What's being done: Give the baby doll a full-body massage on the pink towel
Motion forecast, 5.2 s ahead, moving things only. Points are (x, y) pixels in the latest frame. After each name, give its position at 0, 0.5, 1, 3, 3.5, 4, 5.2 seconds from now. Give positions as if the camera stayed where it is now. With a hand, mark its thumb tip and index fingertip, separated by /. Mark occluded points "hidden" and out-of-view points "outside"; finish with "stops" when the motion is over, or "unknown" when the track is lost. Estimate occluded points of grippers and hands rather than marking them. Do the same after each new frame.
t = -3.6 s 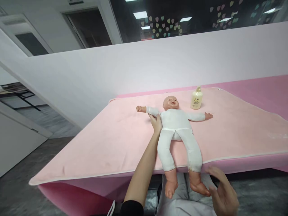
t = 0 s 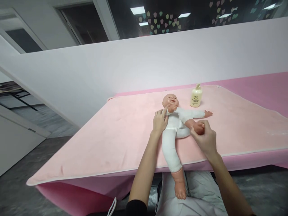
left hand: (167, 115)/(167, 106) (165, 114)/(162, 104) (162, 113)/(155, 104) unknown
right hand: (193, 129)/(198, 128) (184, 123)/(188, 121) (193, 143)/(200, 141) (229, 152)/(227, 150) (188, 112)/(188, 113) (186, 110)/(190, 107) (187, 111)/(185, 109)

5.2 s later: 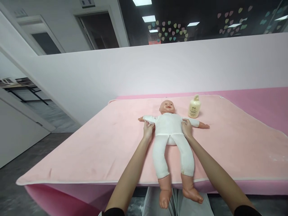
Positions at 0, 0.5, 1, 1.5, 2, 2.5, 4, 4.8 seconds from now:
left hand: (155, 124)/(148, 117) (155, 124)/(149, 117) (155, 123)/(150, 117) (156, 124)/(151, 117) (155, 127)/(150, 118) (155, 125)/(151, 121) stops

